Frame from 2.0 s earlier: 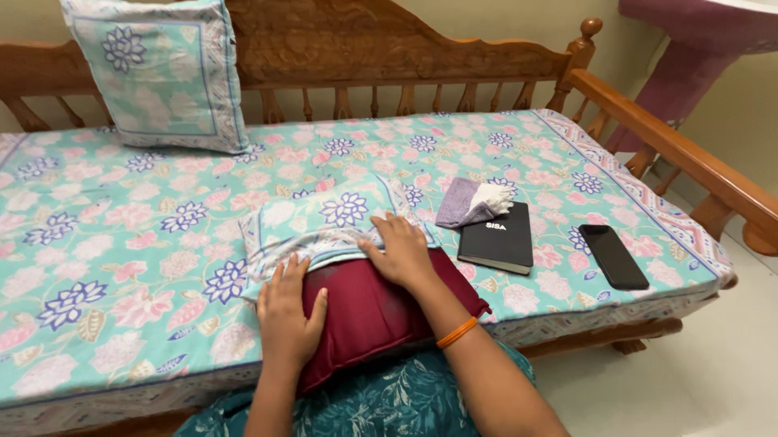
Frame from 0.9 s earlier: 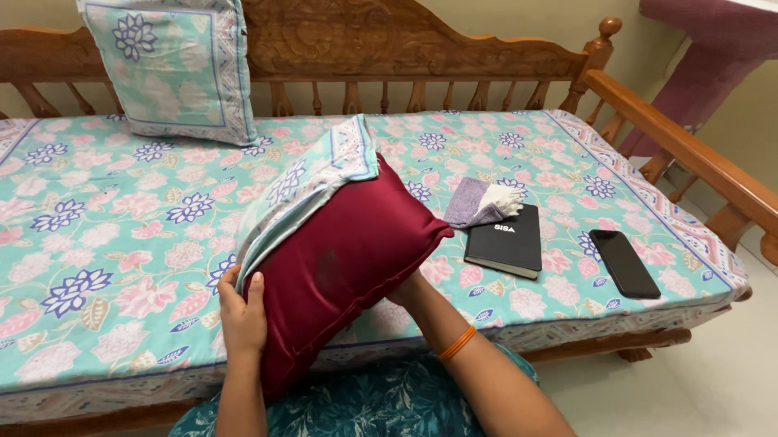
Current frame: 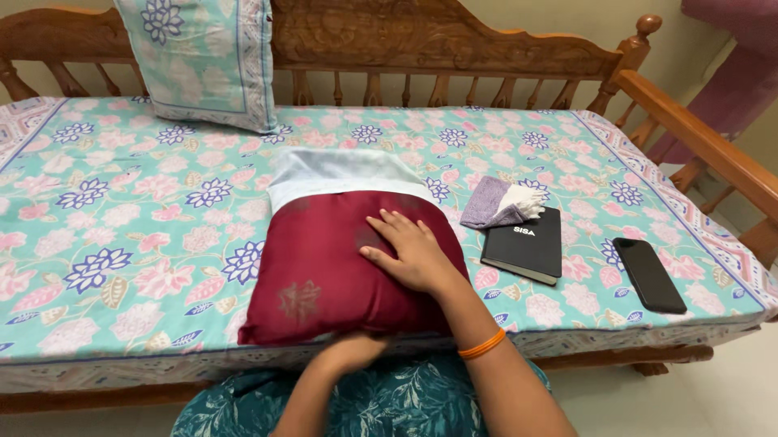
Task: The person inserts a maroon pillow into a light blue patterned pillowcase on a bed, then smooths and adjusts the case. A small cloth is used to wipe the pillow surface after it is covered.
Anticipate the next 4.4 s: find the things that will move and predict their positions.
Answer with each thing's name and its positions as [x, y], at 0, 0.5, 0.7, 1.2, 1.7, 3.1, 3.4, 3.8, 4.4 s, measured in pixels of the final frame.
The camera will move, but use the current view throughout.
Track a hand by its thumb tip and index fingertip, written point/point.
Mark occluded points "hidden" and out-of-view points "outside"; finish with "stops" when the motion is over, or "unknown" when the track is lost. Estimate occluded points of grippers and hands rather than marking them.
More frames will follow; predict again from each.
left hand: [393, 335]/[382, 322] [341, 298]/[334, 261] [314, 277]/[280, 244] [246, 347]/[238, 355] [266, 403]/[268, 392] [272, 398]/[265, 380] [270, 400]/[260, 382] [272, 400]/[265, 380] [273, 394]/[265, 377]
right hand: [360, 256]/[368, 218] [400, 228]/[426, 204] [413, 222]/[438, 210] [415, 221]/[440, 209] [417, 221]/[441, 209] [417, 222]/[441, 208] [418, 221]/[442, 209] [426, 206]/[439, 182] [447, 192]/[415, 184]

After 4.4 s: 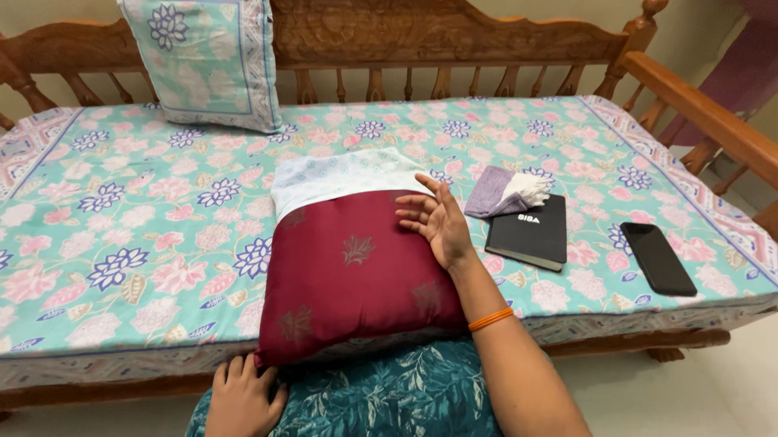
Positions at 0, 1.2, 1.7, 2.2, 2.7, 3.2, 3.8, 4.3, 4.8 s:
maroon pillow: [357, 259] [357, 259] [357, 259] [357, 259] [355, 257] [389, 273] [371, 277] [390, 247] [382, 269]
light blue patterned pillowcase: [350, 172] [350, 172] [350, 172] [350, 172] [350, 172] [339, 201] [332, 203] [304, 206] [315, 215]
left hand: [283, 386]/[274, 370] [183, 318]/[178, 316] unknown
right hand: [447, 184]/[416, 178] [475, 178]/[427, 157] [361, 253]/[367, 215] [352, 241]/[369, 188] [342, 262]/[351, 218] [292, 309]/[300, 241] [279, 307]/[272, 250] [291, 265]/[294, 224] [428, 202]/[442, 220]

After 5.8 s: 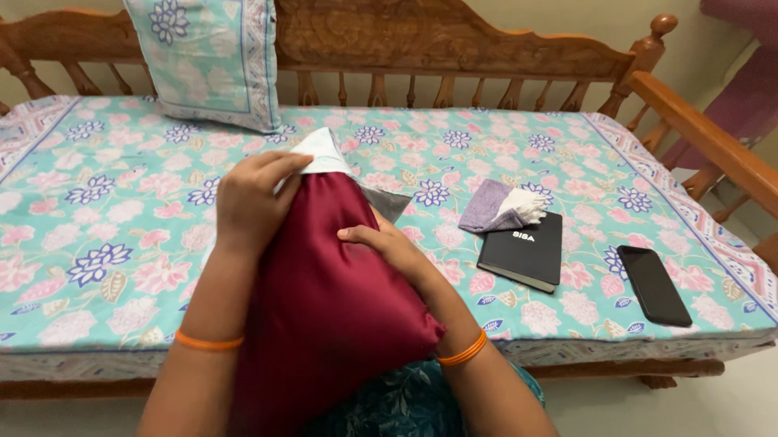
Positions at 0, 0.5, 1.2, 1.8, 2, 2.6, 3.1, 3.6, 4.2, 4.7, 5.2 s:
maroon pillow: [322, 297] [341, 310] [327, 300] [275, 321] [331, 291] [354, 263] [325, 287] [315, 301] [344, 268] [352, 269] [407, 253]
light blue patterned pillowcase: [319, 152] [286, 200] [287, 226] [275, 232] [291, 216] [317, 209] [310, 209] [284, 222] [290, 217] [286, 221] [316, 199]
left hand: [298, 171]/[305, 160] [371, 224]/[369, 221] [299, 267]/[305, 251] [195, 307]/[192, 297] [219, 277]/[220, 269] [245, 274]/[235, 268] [248, 281]/[222, 256] [256, 281]/[253, 275] [243, 278]/[247, 282] [240, 279]/[244, 286] [281, 299]/[273, 300]
right hand: [345, 231]/[339, 197] [354, 240]/[347, 220] [388, 241]/[396, 238] [253, 305]/[273, 276] [222, 330]/[251, 259] [267, 251]/[287, 223] [274, 234]/[288, 208] [240, 263]/[245, 235] [231, 263]/[252, 226] [236, 259]/[245, 221] [303, 209]/[316, 186]

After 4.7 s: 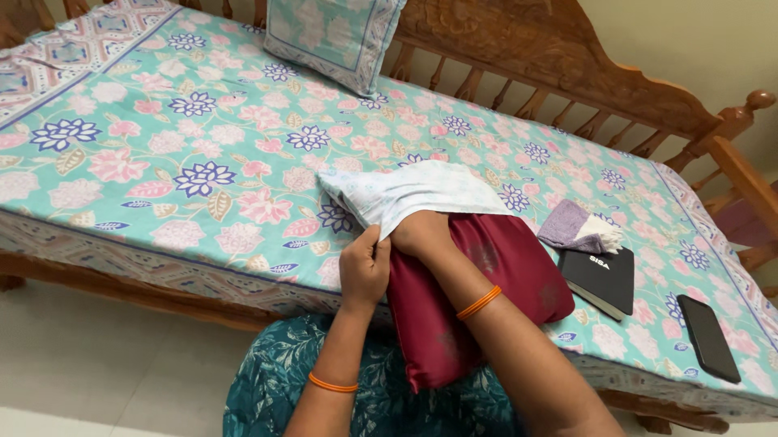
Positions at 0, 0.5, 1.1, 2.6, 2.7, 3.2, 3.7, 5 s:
maroon pillow: [478, 255] [516, 253] [504, 267] [480, 251] [485, 250] [500, 273] [449, 331] [458, 267]
light blue patterned pillowcase: [413, 192] [448, 178] [432, 210] [480, 182] [495, 170] [477, 182] [455, 197] [464, 193]
left hand: [385, 235]/[382, 242] [452, 266]/[443, 264] [409, 267]/[410, 227] [441, 229]/[445, 208] [471, 206]/[486, 184] [542, 192]/[570, 191] [591, 293]/[621, 291] [378, 246]/[393, 206]
right hand: [375, 215]/[386, 181] [432, 185]/[443, 166] [413, 216]/[419, 194] [547, 227]/[513, 208] [543, 230]/[510, 207] [536, 239]/[510, 204] [477, 255]/[467, 250] [538, 239]/[548, 240]

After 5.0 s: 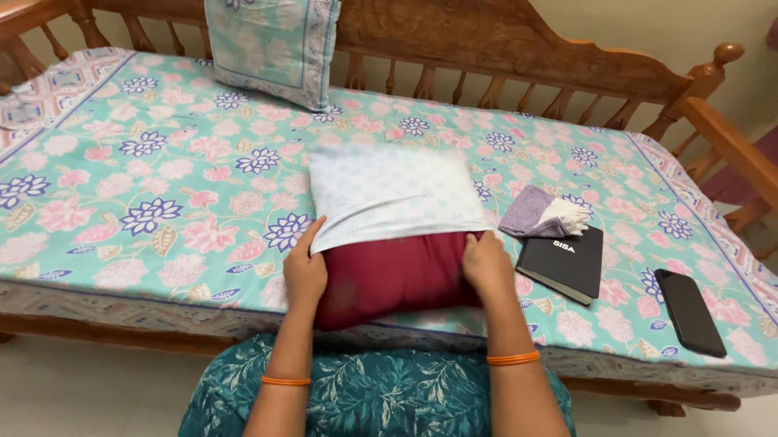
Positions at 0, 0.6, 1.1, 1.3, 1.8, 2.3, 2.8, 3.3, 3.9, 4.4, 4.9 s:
maroon pillow: [395, 267] [411, 256] [403, 248] [404, 248] [407, 247] [413, 245] [456, 243] [466, 251] [421, 283] [419, 272] [417, 244]
light blue patterned pillowcase: [391, 194] [386, 194] [376, 187] [377, 188] [384, 184] [387, 185] [395, 183] [398, 201] [412, 214] [404, 209] [394, 200]
left hand: [310, 256]/[321, 216] [309, 257]/[311, 225] [309, 255]/[312, 231] [307, 253]/[311, 233] [315, 256]/[311, 241] [321, 250]/[321, 251] [356, 264]/[355, 260] [354, 271]/[345, 236] [340, 274]/[339, 240] [326, 274]/[327, 236] [328, 269]/[320, 239]
right hand: [473, 230]/[486, 229] [328, 241]/[331, 227] [313, 219]/[325, 192] [318, 218]/[330, 192] [321, 214]/[333, 189] [326, 208]/[341, 183] [364, 189]/[375, 168] [388, 200]/[399, 175] [451, 227]/[478, 210] [460, 245]/[469, 231] [518, 204]/[488, 201]

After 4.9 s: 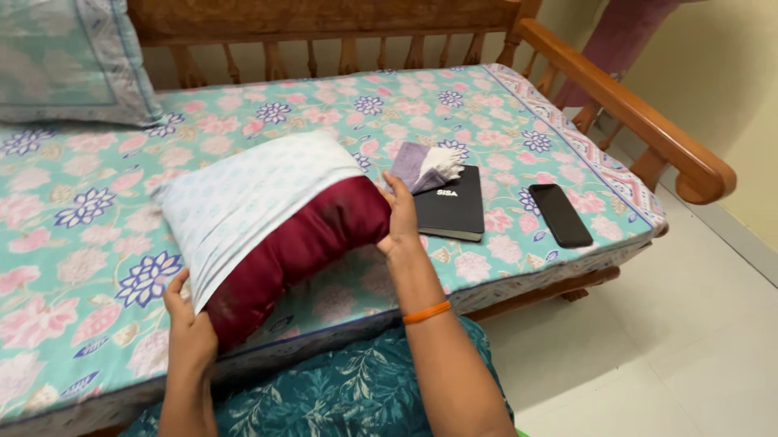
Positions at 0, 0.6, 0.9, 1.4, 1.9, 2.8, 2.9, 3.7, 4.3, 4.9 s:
maroon pillow: [298, 243] [335, 193] [266, 238] [343, 260] [356, 266] [345, 268] [347, 271] [374, 258] hidden hidden
light blue patterned pillowcase: [255, 204] [270, 176] [245, 133] [281, 197] [275, 211] [284, 205] [287, 208] [292, 212] [304, 225] [295, 231]
left hand: [207, 303]/[187, 272] [265, 284]/[234, 254] [173, 253]/[149, 225] [225, 276]/[207, 250] [218, 285]/[204, 280] [209, 298]/[203, 282] [212, 304]/[207, 288] [201, 327]/[206, 308] [233, 314]/[228, 300] [221, 314]/[225, 273]
right hand: [387, 170]/[360, 174] [340, 183]/[345, 167] [300, 248]/[262, 198] [250, 293]/[251, 246] [239, 251]/[238, 223] [238, 267]/[235, 239] [236, 268]/[233, 238] [238, 227]/[238, 199] [298, 259]/[292, 231] [399, 286]/[408, 255]

